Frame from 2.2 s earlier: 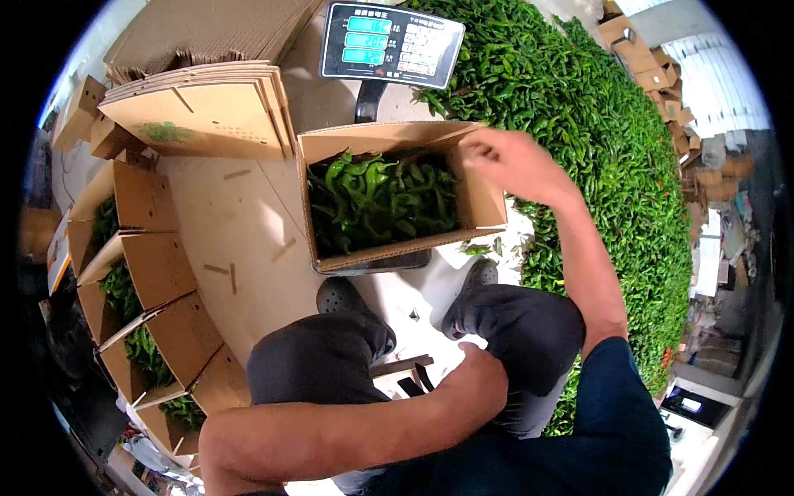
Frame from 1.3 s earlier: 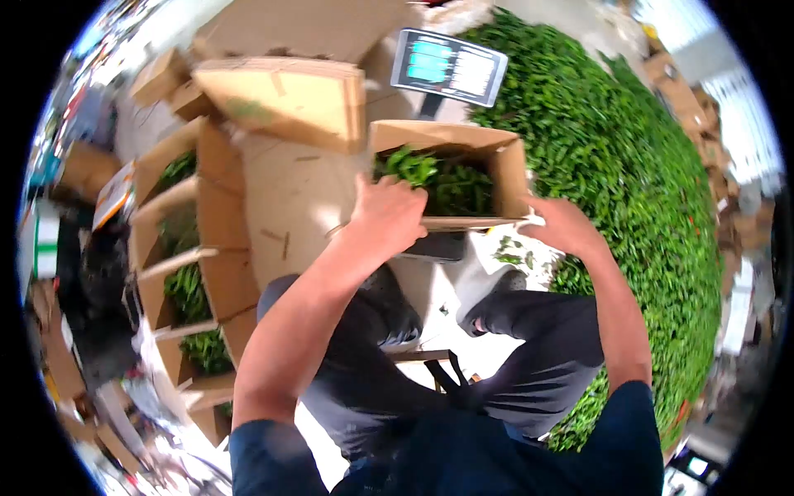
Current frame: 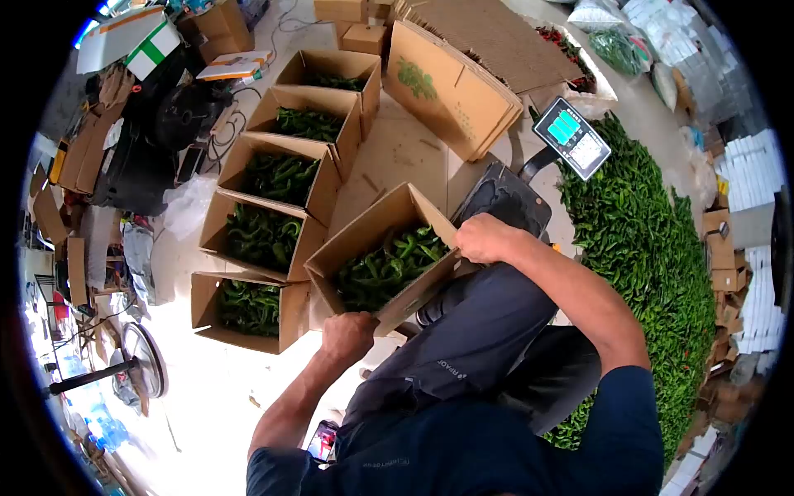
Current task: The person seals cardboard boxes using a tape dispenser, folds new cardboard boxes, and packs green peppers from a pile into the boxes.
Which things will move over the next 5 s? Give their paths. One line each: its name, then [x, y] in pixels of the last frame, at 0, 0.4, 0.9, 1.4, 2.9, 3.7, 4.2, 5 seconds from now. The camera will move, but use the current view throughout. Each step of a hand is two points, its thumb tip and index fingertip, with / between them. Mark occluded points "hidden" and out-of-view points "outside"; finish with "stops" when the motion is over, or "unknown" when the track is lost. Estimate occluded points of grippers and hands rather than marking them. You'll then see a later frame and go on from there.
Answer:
open cardboard box of green peppers: [385, 260] [378, 278] [340, 341] [280, 384] [242, 348] [239, 350] [367, 341] [367, 341]
left hand: [374, 323]/[367, 327] [376, 349]/[366, 355] [347, 409]/[347, 409] [251, 433]/[256, 428] [232, 365]/[237, 363] [225, 353]/[223, 354] [435, 215]/[440, 183] [484, 104]/[499, 97]
right hand: [468, 251]/[470, 248] [468, 273]/[468, 270] [409, 332]/[412, 328] [338, 426]/[341, 421] [353, 342]/[356, 328] [572, 293]/[573, 282] [571, 322]/[575, 307] [576, 330]/[586, 309]

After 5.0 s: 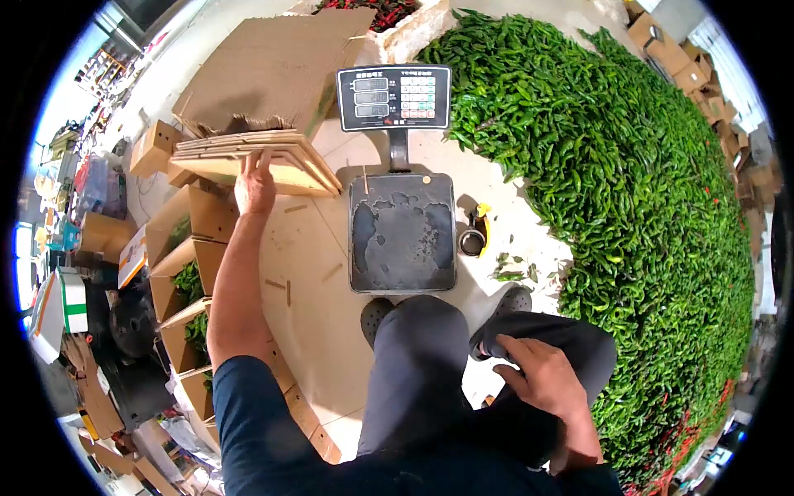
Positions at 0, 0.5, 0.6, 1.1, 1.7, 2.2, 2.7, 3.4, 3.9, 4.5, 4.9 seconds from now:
empty folding cardboard box with green print: [258, 174] [268, 188] [272, 186] [278, 184] [280, 179] [284, 177] [285, 177] [273, 192] [313, 176] [459, 229] [466, 233]
yellow tape dispenser: [474, 233] [474, 233] [474, 233] [474, 233] [457, 260] [469, 205] [508, 192] [549, 252] [563, 301] [624, 223] [618, 238]
left hand: [265, 170]/[270, 149] [256, 181]/[269, 168] [256, 181]/[269, 172] [283, 175]/[280, 137] [290, 166]/[286, 127] [292, 163]/[287, 126] [291, 162]/[286, 125] [261, 179]/[254, 163] [260, 170]/[262, 137] [539, 236]/[563, 211] [384, 181]/[340, 173]
right hand: [501, 372]/[504, 339] [497, 376]/[503, 345] [502, 382]/[506, 349] [487, 241]/[497, 242] [470, 266]/[465, 246] [460, 213]/[454, 211] [501, 198]/[494, 197] [545, 266]/[546, 258] [559, 315]/[560, 306] [613, 241]/[614, 220] [609, 259]/[611, 239]

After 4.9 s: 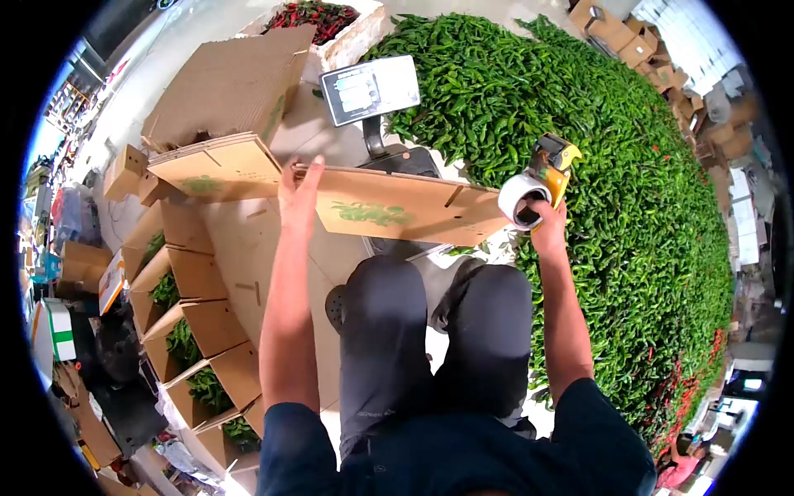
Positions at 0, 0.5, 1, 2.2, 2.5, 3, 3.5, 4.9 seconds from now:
empty folding cardboard box with green print: [403, 206] [398, 198] [408, 184] [403, 216] [406, 207] [406, 209] [401, 209] [399, 209]
yellow tape dispenser: [540, 184] [534, 155] [469, 100] [464, 141] [462, 133] [462, 150] [435, 179] [434, 174]
left hand: [319, 161]/[287, 164] [329, 198]/[309, 186] [329, 176]/[320, 175] [366, 193]/[363, 176] [414, 190]/[406, 153] [418, 193]/[404, 164] [406, 189]/[403, 160] [389, 165]/[399, 170]
right hand: [533, 202]/[533, 184] [532, 174]/[525, 160] [476, 114]/[462, 108] [466, 152]/[453, 162] [467, 144]/[449, 148] [469, 174]/[474, 150] [447, 195]/[453, 168] [454, 195]/[452, 162]

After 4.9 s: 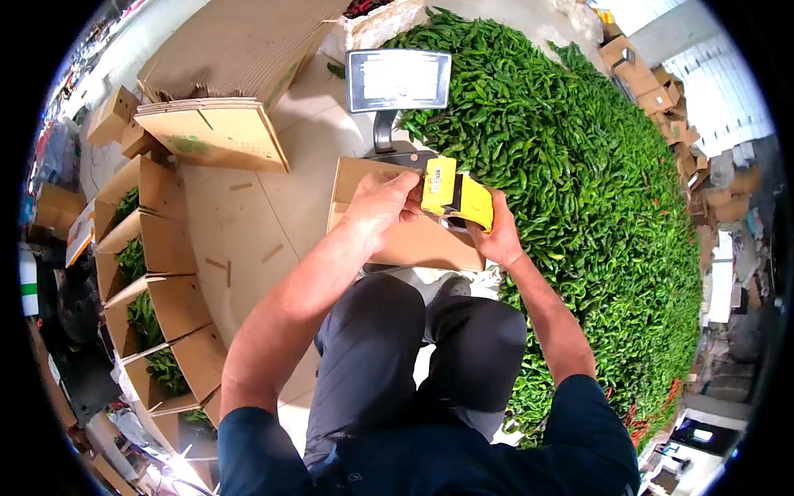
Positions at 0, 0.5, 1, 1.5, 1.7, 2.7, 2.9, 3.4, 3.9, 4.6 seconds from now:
empty folding cardboard box with green print: [404, 217] [404, 217] [404, 217] [404, 217] [401, 218] [397, 210] [402, 211] [426, 218] [422, 215] [458, 217]
yellow tape dispenser: [455, 195] [452, 196] [428, 204] [428, 210] [433, 211] [429, 210] [432, 203] [521, 234] [495, 237] [484, 235]
left hand: [414, 177]/[424, 185] [344, 151]/[348, 146] [261, 201]/[266, 214] [313, 207]/[317, 215] [333, 210]/[333, 218] [359, 230]/[356, 171] [354, 230]/[352, 174] [364, 231]/[365, 176] [493, 250]/[499, 197] [490, 247]/[513, 206]
right hand: [471, 221]/[478, 187] [472, 223]/[478, 192] [460, 224]/[472, 201] [457, 226]/[472, 201] [462, 227]/[476, 200] [455, 228]/[473, 197] [463, 225]/[477, 184] [545, 250]/[551, 223] [477, 253]/[486, 234] [476, 249]/[482, 226]

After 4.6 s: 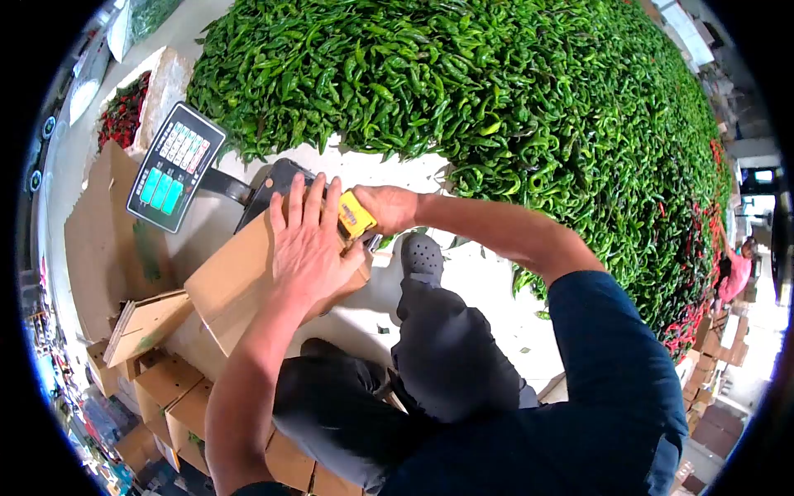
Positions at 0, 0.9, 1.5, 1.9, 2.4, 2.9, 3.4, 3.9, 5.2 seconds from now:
empty folding cardboard box with green print: [273, 273] [323, 270] [329, 264] [310, 262] [310, 252] [309, 262] [307, 260] [302, 265] [291, 262]
yellow tape dispenser: [356, 216] [377, 187] [469, 262] [470, 269] [471, 277] [472, 284] stops
handful of green leaves: hidden hidden [411, 220] [411, 220] [400, 208] [440, 230] [438, 233] [451, 215] hidden
left hand: [354, 243]/[331, 180] [328, 217]/[320, 177] [332, 227]/[331, 185] [225, 280]/[199, 256] [222, 282]/[202, 261] [222, 281]/[202, 259] [222, 277]/[201, 256] [218, 279]/[197, 258] [198, 286]/[185, 270]
right hand: [369, 229]/[355, 201] [383, 224]/[372, 211] [471, 274]/[469, 261] [419, 247]/[408, 219] [397, 231]/[388, 225] [445, 245]/[437, 228] [445, 246]/[437, 230] [446, 222]/[443, 214] [551, 318]/[547, 310]

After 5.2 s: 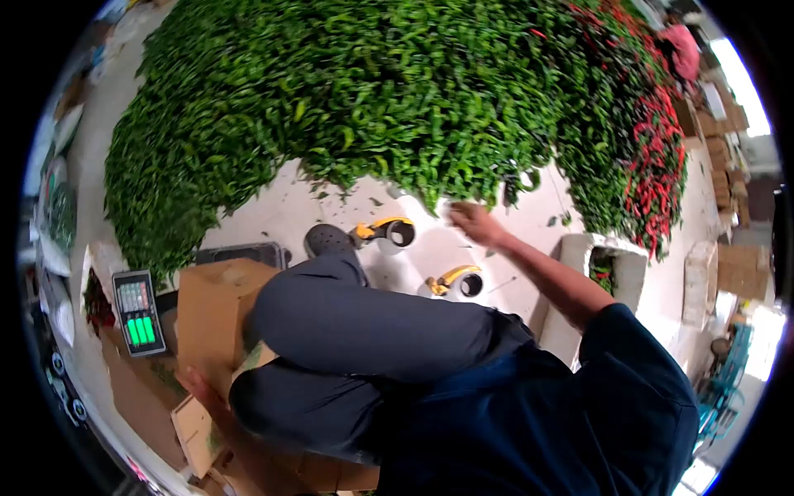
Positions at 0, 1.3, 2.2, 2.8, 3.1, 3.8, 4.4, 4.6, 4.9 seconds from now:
empty folding cardboard box with green print: [223, 316] [223, 308] [225, 307] [215, 308] [213, 307] [211, 301] [217, 298] [217, 305] [217, 296]
green pepper: hidden hidden [410, 109] [422, 112] [403, 120] [486, 192] [603, 260] hidden hidden
left hand: [185, 369]/[180, 366] [215, 361]/[210, 357] [225, 353]/[218, 351] [228, 355]/[220, 351] [227, 360]/[219, 355] [224, 366]/[216, 359] [233, 342]/[214, 328] [243, 348]/[223, 334] [240, 378]/[231, 368]
right hand: [448, 215]/[450, 209] [217, 252]/[237, 260] [410, 120]/[412, 116] [416, 118]/[419, 117] [404, 120]/[414, 120] [483, 187]/[487, 192] [608, 261]/[611, 251] [515, 227]/[516, 214] [396, 227]/[395, 216]

